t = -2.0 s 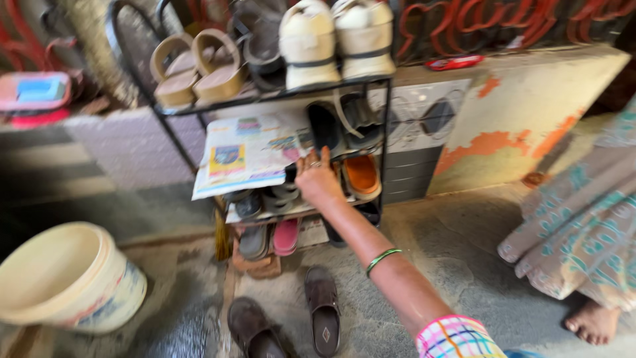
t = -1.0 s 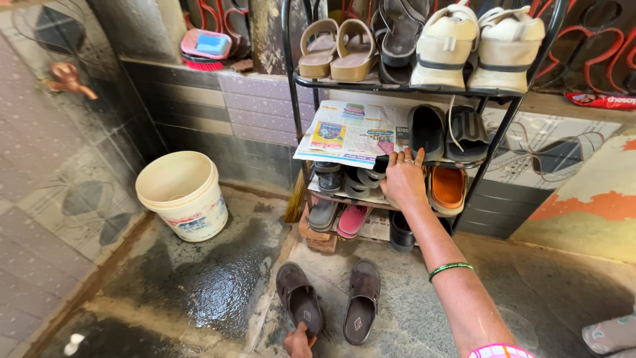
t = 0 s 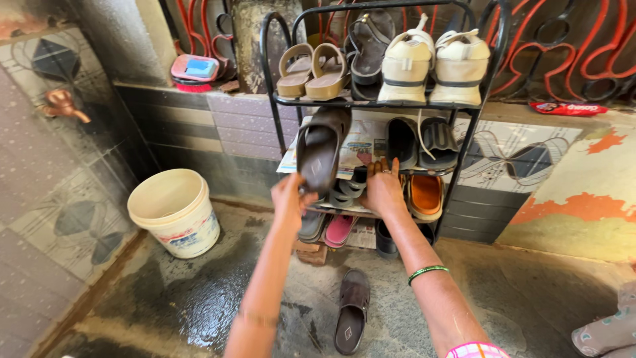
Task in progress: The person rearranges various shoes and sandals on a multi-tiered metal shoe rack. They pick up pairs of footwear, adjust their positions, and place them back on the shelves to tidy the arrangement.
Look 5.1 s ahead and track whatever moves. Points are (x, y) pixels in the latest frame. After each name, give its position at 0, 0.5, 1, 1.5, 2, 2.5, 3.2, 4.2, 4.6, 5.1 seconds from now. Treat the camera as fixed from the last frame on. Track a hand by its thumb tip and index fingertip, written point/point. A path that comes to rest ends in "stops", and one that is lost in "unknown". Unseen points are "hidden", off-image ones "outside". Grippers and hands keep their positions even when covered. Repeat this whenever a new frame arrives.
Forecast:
dark brown slide sandal: (322, 149) (302, 139) stops
left hand: (296, 177)/(302, 181) (284, 149)/(275, 148) (342, 199)/(339, 164) (341, 200)/(341, 163) (337, 202)/(339, 164) (335, 195)/(339, 164) (336, 196)/(338, 163) (338, 202)/(338, 165) stops
right hand: (362, 199)/(374, 165) (360, 201)/(373, 163) (364, 201)/(373, 163) (367, 206)/(373, 164) (368, 207)/(369, 165) outside (579, 212)/(614, 187) (395, 202)/(399, 186) (524, 138)/(524, 122) (360, 190)/(358, 163)

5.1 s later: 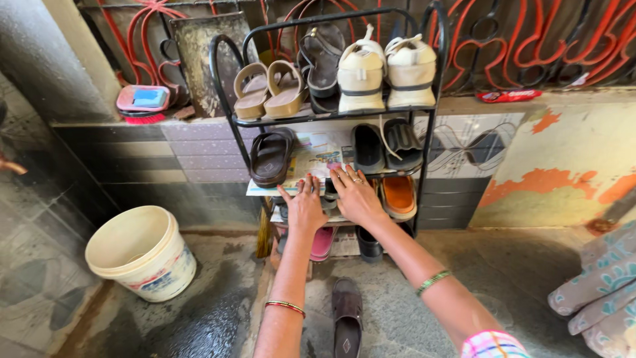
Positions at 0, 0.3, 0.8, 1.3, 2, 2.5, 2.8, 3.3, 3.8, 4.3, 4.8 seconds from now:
dark brown slide sandal: (347, 318) (347, 318) (347, 318) (346, 315) (322, 288) (326, 160) (321, 148) (314, 153) stops
left hand: (321, 214)/(313, 177) (319, 218)/(314, 181) (349, 336)/(338, 307) (342, 325)/(337, 324) (293, 297)/(290, 295) (304, 166)/(300, 166) (305, 149)/(302, 152) (315, 195)/(304, 177) (317, 204)/(307, 182) (329, 208)/(316, 179) (330, 213)/(315, 185)
right hand: (342, 198)/(335, 171) (342, 203)/(337, 173) (332, 209)/(337, 173) (330, 211)/(337, 172) (333, 211)/(335, 174) (335, 213)/(339, 186) (341, 212)/(345, 171) (339, 211)/(345, 179) (335, 213)/(345, 181) (340, 210)/(351, 181) (337, 216)/(348, 185)

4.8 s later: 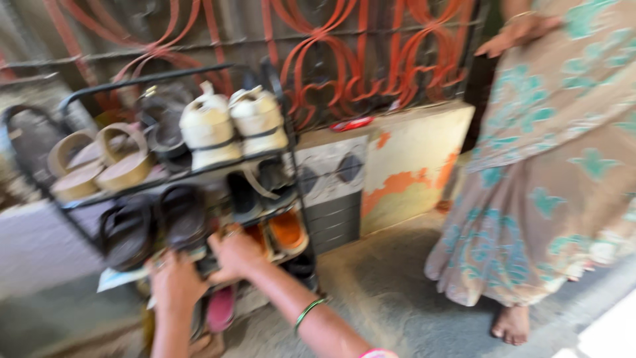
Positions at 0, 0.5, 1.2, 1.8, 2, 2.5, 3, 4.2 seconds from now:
left hand: (208, 279)/(182, 254) (204, 281)/(176, 255) (200, 295)/(176, 259) (206, 274)/(196, 246) (207, 272)/(198, 249) (205, 270)/(197, 243) (204, 269)/(196, 244) (208, 277)/(203, 251)
right hand: (215, 281)/(222, 242) (209, 279)/(214, 237) (210, 280)/(199, 233) (219, 275)/(208, 235) (217, 275)/(208, 235) (215, 272)/(207, 237) (216, 273)/(206, 238) (224, 270)/(209, 233)

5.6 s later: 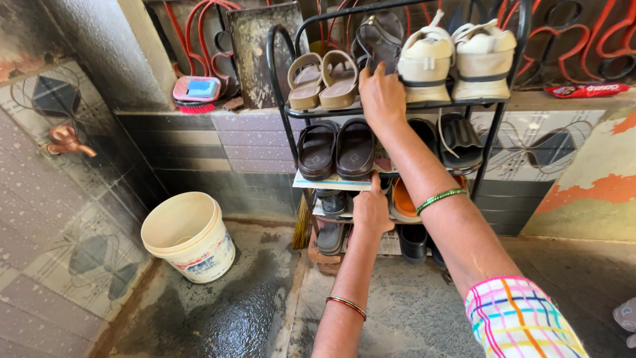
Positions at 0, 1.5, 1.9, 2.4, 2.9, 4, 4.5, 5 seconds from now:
left hand: (386, 222)/(374, 197) (387, 221)/(373, 196) (390, 221)/(375, 195) (388, 222)/(378, 200) (336, 143)/(333, 123) (349, 111)/(344, 93) (334, 103)/(338, 79) (352, 135)/(362, 103)
right hand: (374, 83)/(373, 71) (384, 143)/(379, 109) (380, 139)/(377, 103) (370, 150)/(379, 106) (364, 150)/(382, 104) (359, 153)/(382, 107) (361, 155)/(382, 107) (364, 156)/(383, 105)

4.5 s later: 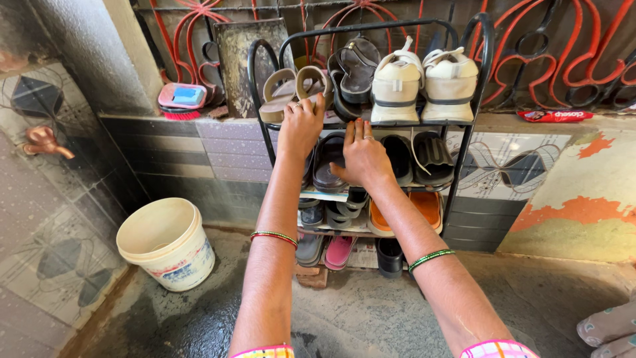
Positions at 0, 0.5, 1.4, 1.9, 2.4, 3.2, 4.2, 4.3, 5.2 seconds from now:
dark brown slide sandal: (307, 171) (307, 171) (307, 171) (307, 171) (307, 171) (294, 152) (296, 334) (296, 324) (294, 325)
dark brown slide sandal: (329, 162) (329, 162) (329, 162) (329, 162) (329, 162) (338, 154) (331, 320) (328, 312) (325, 311)
left hand: (311, 116)/(315, 94) (326, 147)/(336, 117) (344, 172)/(338, 122) (340, 170)/(339, 122) (314, 171)/(323, 131) (311, 176)/(299, 164) (316, 357)/(306, 347) (315, 356)/(309, 341) (357, 335)/(358, 316)
right hand: (334, 166)/(355, 122) (337, 168)/(355, 120) (342, 122)/(346, 102) (335, 108)/(343, 96) (342, 169)/(336, 156) (323, 182)/(340, 160) (333, 354)/(333, 326) (339, 350)/(335, 327) (390, 182)/(402, 165)

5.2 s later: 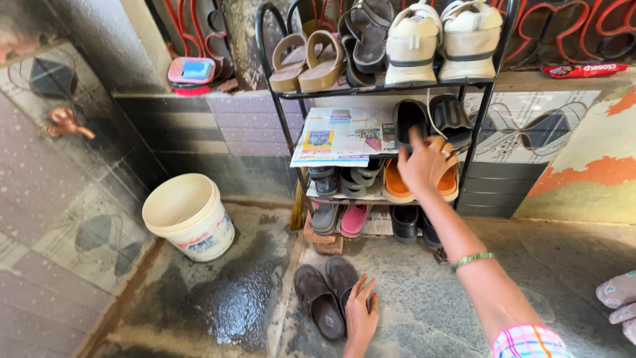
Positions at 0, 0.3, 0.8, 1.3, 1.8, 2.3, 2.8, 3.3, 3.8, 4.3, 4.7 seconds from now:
black rubber slide: (409, 121) (408, 118) (390, 120) (397, 121) (385, 151) (329, 292) (328, 303) (340, 303) stops
black rubber slide: (450, 119) (453, 114) (444, 124) (453, 130) (424, 146) (347, 276) (359, 297) (362, 295) stops
left hand: (373, 297)/(373, 280) (381, 283)/(380, 267) (382, 288)/(390, 278) (386, 288)/(393, 279) (376, 288)/(377, 277) (332, 276)/(308, 280) (357, 314)/(338, 290) (379, 316)/(367, 290) (380, 215)/(378, 183) (365, 190)/(368, 168) (360, 186)/(361, 160)
right hand: (402, 149)/(413, 131) (411, 127)/(434, 117) (404, 114)/(425, 96) (416, 115)/(430, 92) (403, 135)/(412, 128) (338, 285)/(341, 277) (366, 299)/(354, 284) (518, 144)/(533, 130) (458, 150)/(442, 146) (438, 167)/(437, 145) (421, 173)/(429, 129)

